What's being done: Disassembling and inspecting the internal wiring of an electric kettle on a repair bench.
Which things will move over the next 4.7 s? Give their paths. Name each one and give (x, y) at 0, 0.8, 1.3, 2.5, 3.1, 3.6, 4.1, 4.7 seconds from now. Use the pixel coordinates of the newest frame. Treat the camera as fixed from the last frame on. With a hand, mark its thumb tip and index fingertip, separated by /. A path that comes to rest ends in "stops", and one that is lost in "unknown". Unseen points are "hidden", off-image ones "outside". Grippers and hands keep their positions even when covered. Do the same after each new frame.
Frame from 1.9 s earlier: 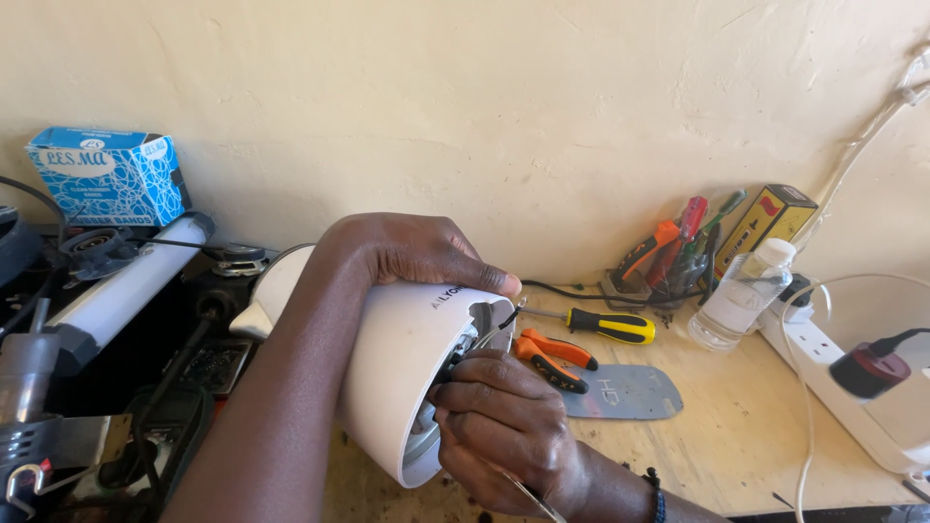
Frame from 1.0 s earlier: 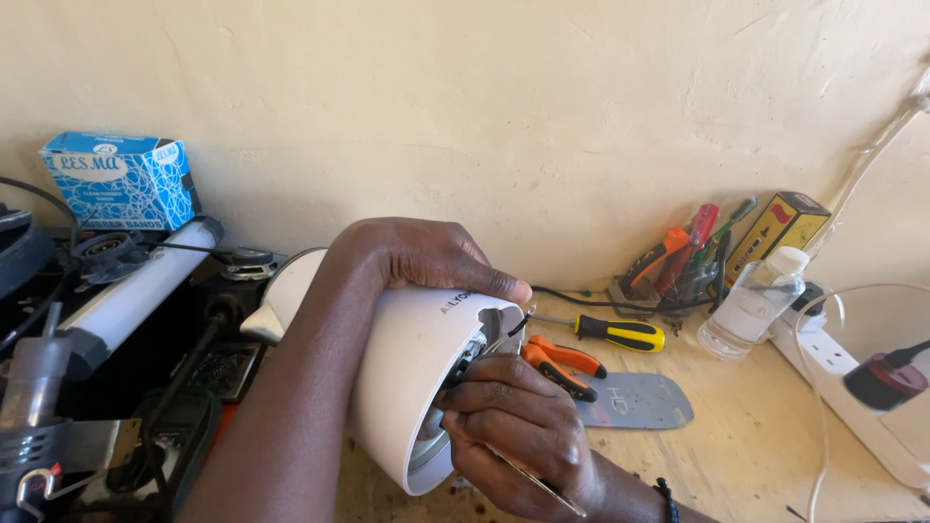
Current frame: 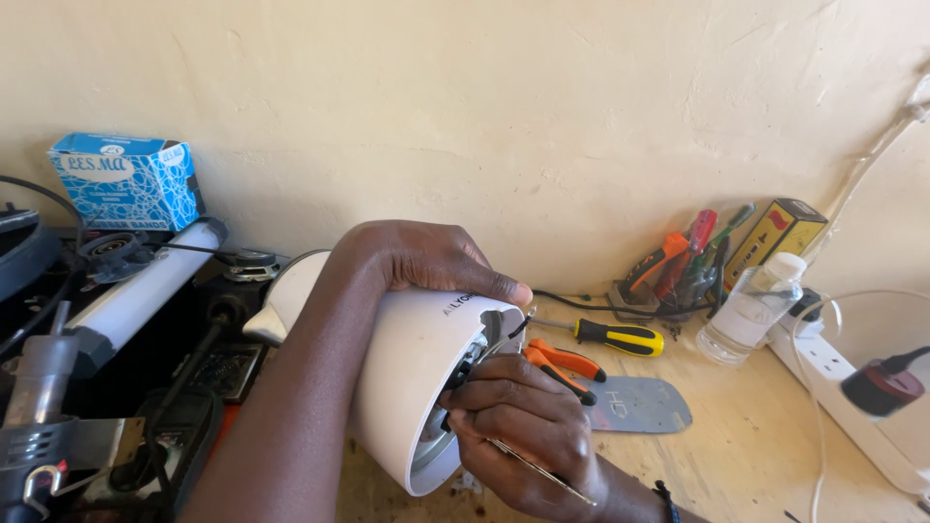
white electric kettle: (394, 369) (397, 370) (397, 367) (395, 368) (421, 344) (432, 350) (459, 327) (446, 331)
metal tweezers: (525, 461) (527, 421) (698, 293) (711, 385) stops
left hand: (530, 301)/(473, 317) (534, 300)/(471, 314) (511, 291)/(494, 304) (474, 203)/(472, 228) (323, 176)/(338, 181) (368, 225)/(376, 229) (376, 232)/(382, 228) (415, 228)/(416, 174)
right hand: (456, 422)/(459, 428) (467, 417)/(478, 417) (664, 341)/(656, 328) (447, 276)/(444, 291) (479, 275)/(479, 255) (504, 234)/(488, 226) (507, 231)/(483, 201) (453, 238)/(439, 192)

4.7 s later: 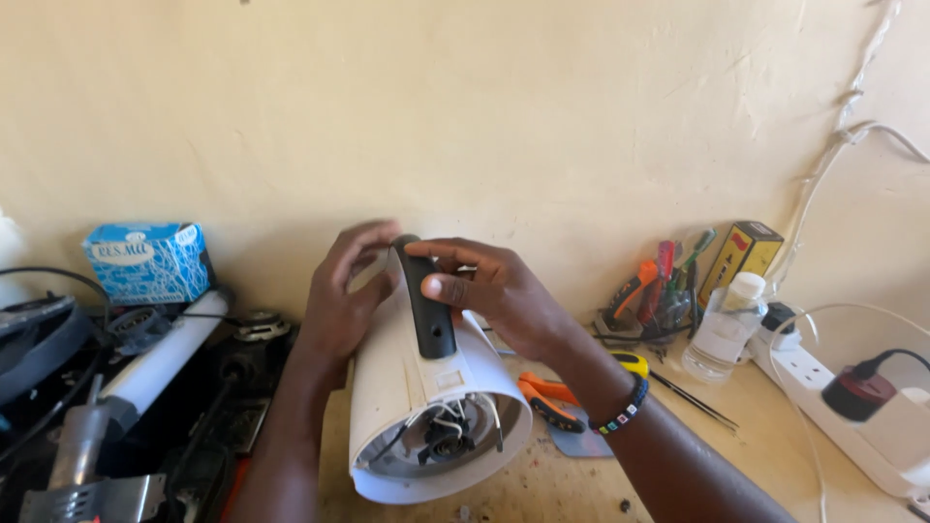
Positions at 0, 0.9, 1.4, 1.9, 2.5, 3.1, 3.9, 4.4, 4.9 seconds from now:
left hand: (397, 277)/(395, 230) (418, 268)/(435, 263) (406, 268)/(422, 263) (407, 267)/(424, 261) (405, 268)/(423, 263) (402, 268)/(415, 260) (402, 268)/(423, 261) (402, 270)/(423, 262) (419, 261)/(446, 259)
right hand: (424, 284)/(413, 245) (489, 437)/(481, 439) (485, 422)/(480, 408) (491, 424)/(477, 411) (480, 421)/(478, 413) (465, 421)/(466, 414) (451, 446)/(455, 436) (430, 439)/(422, 435) (466, 428)/(461, 421)

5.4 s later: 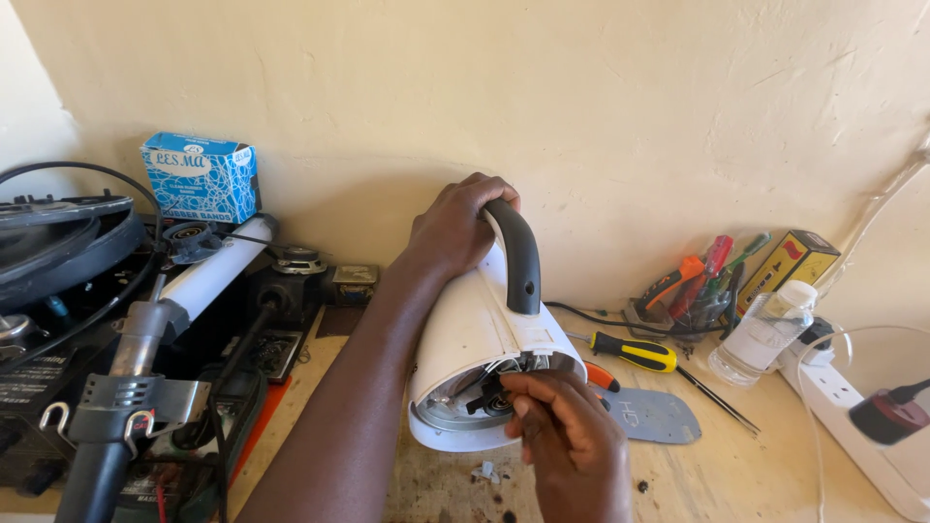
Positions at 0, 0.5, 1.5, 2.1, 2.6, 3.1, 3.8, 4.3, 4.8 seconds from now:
right hand: (525, 401)/(504, 384) (520, 399)/(498, 389) (517, 384)/(501, 376) (514, 387)/(495, 376) (506, 393)/(479, 388) (497, 387)/(499, 381) (515, 386)/(503, 375) stops

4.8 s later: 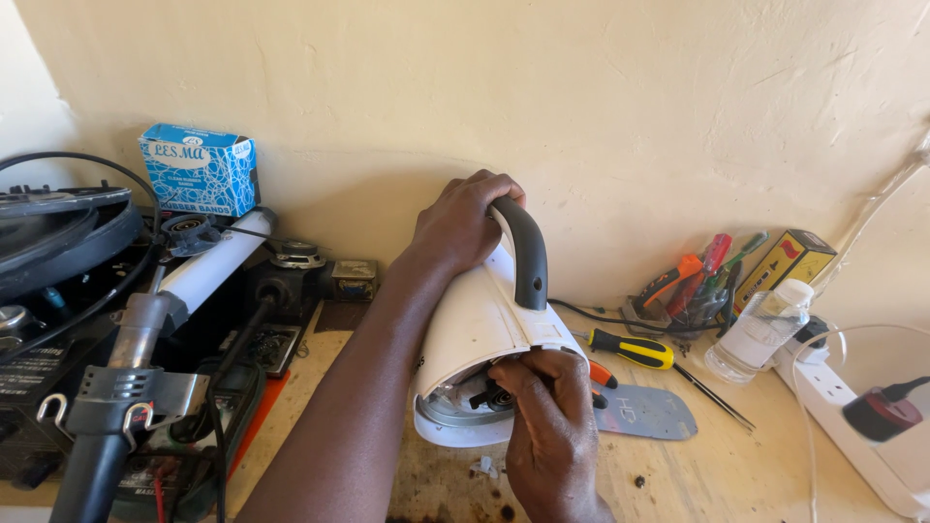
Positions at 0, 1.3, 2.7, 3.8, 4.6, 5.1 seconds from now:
white electric kettle: (490, 320) (489, 322) (453, 323) (450, 277) (464, 313) (475, 326)
left hand: (482, 216)/(522, 214) (488, 212)/(518, 215) (429, 219)/(415, 206) (390, 272)/(393, 266) (427, 210)/(416, 209) (420, 233)/(417, 218)
right hand: (520, 377)/(495, 368) (515, 385)/(488, 369) (506, 257)/(493, 266) (530, 271)/(525, 220) (544, 272)/(539, 260) (554, 480)/(541, 466)

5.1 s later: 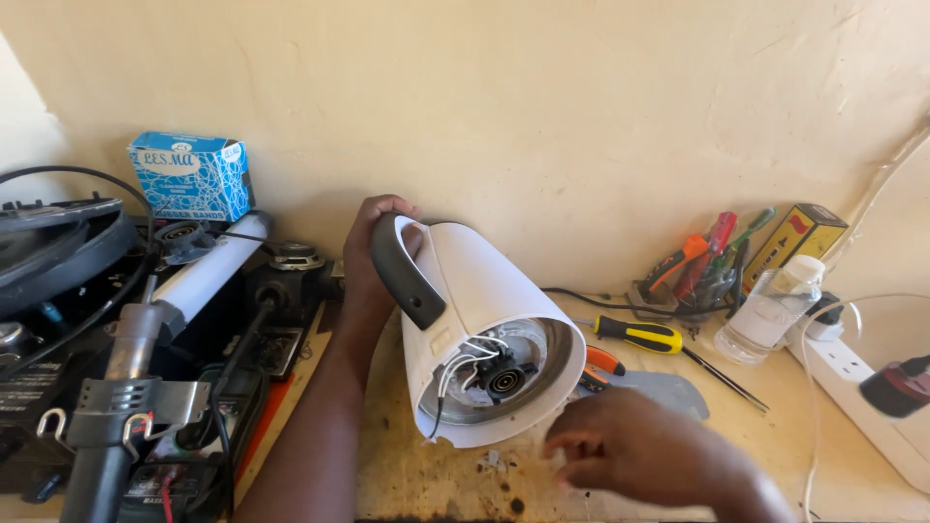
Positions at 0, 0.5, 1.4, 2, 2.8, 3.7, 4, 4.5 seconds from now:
small translucent plastic piece: (493, 458) (491, 430) (550, 364) (550, 349) (546, 350) (545, 351) (554, 346) hidden
left hand: (413, 230)/(409, 216) (406, 228)/(398, 222) (427, 223)/(424, 220) (422, 229)/(422, 229) (420, 227)/(419, 226) (414, 220)/(420, 205) (408, 226)/(437, 206) (417, 224)/(452, 198)
right hand: (562, 475)/(548, 460) (498, 439)/(488, 435) (554, 371)/(534, 362) (560, 352)/(543, 371) (553, 354)/(537, 375) (545, 352)/(545, 360) (566, 345)/(568, 330) (563, 433)/(550, 427)

